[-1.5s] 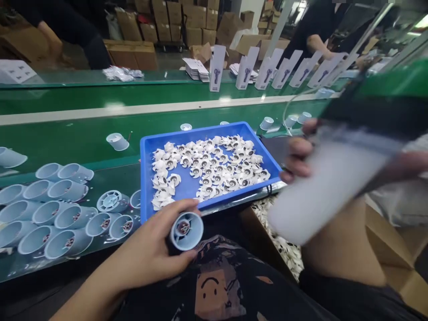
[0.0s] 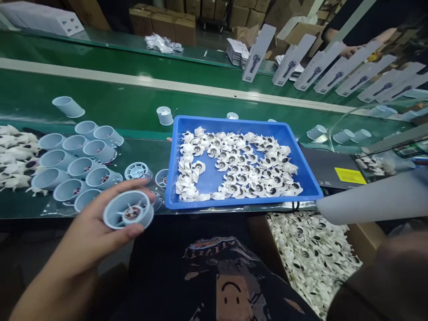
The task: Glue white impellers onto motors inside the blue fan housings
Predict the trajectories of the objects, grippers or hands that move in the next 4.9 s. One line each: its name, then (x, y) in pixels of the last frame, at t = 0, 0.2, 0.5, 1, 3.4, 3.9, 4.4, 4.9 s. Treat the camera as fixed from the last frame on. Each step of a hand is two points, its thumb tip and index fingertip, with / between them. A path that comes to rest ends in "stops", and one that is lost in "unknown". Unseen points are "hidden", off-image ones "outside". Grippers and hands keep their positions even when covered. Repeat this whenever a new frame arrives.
white glue dispenser with green cap: hidden (353, 155) (353, 155) (353, 155) outside (423, 143) (399, 142) (368, 140)
light blue fan housing: (128, 211) (118, 206) (110, 213) (155, 203) (141, 137) stops
light blue fan housing: hidden hidden hidden hidden (239, 219) (257, 226) (133, 194) (151, 192)
white plastic impeller: hidden hidden hidden (199, 180) (139, 133) stops
left hand: (148, 219)/(147, 184) (136, 211)/(128, 180) (124, 217)/(112, 196) (164, 213)/(156, 187) (253, 239)/(257, 202) (280, 241)/(273, 221) (164, 197)/(154, 170) (170, 201)/(153, 178)

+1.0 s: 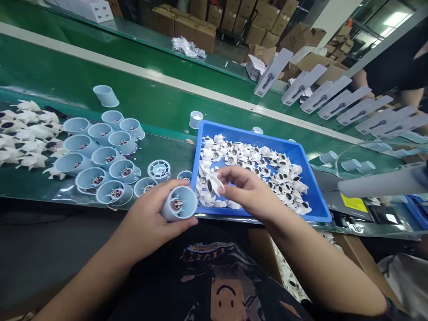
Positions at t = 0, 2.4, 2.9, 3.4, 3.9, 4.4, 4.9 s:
white glue dispenser with green cap: (388, 183) outside outside outside (414, 179) stops
light blue fan housing: (180, 203) (165, 134) stops
light blue fan housing: hidden (265, 231) (285, 241) (173, 192) (180, 192) (200, 207) (202, 204)
white plastic impeller: (215, 185) (164, 130) stops
left hand: (193, 215)/(186, 187) (281, 253)/(287, 217) (311, 258)/(306, 237) (198, 199)/(187, 171) (201, 203)/(185, 178) (212, 213)/(211, 199) (212, 195)/(208, 169)

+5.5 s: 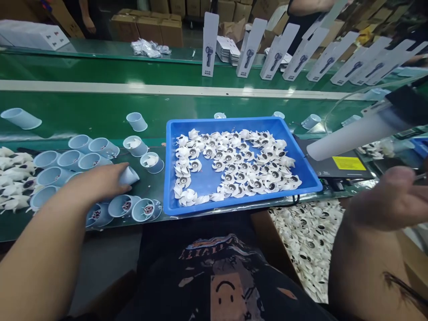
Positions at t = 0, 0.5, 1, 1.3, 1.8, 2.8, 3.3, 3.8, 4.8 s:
white glue dispenser with green cap: (371, 127) (401, 135) outside outside outside (389, 123) stops
light blue fan housing: (128, 176) (139, 176) (235, 222) (263, 224) (254, 221) (212, 225) (133, 237) (138, 223) hidden
left hand: (131, 177)/(127, 168) (151, 187)/(140, 152) (242, 237)/(253, 207) (288, 245)/(279, 215) (271, 245)/(266, 199) (225, 244)/(221, 219) (146, 242)/(140, 216) (144, 233)/(140, 199) unknown

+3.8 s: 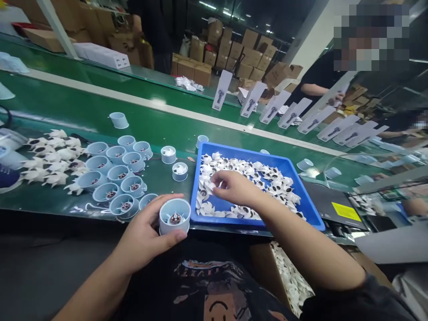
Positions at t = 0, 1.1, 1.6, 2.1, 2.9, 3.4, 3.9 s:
white glue dispenser with green cap: (398, 181) (398, 181) (414, 231) outside (419, 195) (401, 180) (401, 180)
light blue fan housing: (175, 218) hidden (204, 139) stops
light blue fan housing: (202, 141) (202, 141) (222, 120) (235, 225) (273, 242) (179, 218) (152, 230)
right hand: (211, 192)/(209, 187) (350, 217)/(378, 208) (425, 229)/(408, 212) outside/(388, 169) outside/(393, 174) (261, 178)/(260, 166) (233, 179)/(232, 175)

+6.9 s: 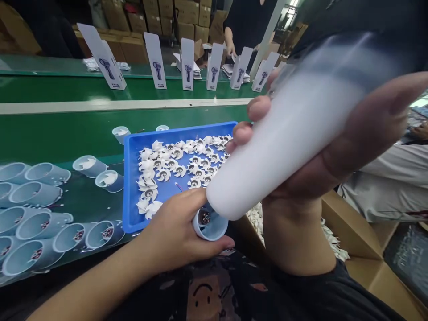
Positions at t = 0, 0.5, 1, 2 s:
white glue dispenser with green cap: (308, 120) (308, 122) (283, 134) (283, 134)
light blue fan housing: (211, 221) (203, 213) (99, 240) (98, 239)
left hand: (230, 235)/(220, 209) (214, 232)/(212, 193) (117, 240)/(106, 217) (119, 244)/(112, 218)

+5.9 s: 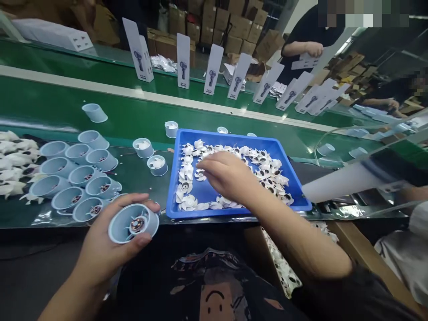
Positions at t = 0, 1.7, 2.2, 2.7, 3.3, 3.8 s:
white glue dispenser with green cap: (361, 176) (361, 176) (361, 176) outside hidden hidden
light blue fan housing: (133, 224) hidden (149, 169) stops
light blue fan housing: (114, 205) (114, 205) (159, 207) (226, 211) (306, 230) (288, 231)
white plastic impeller: (200, 174) hidden (148, 167) stops

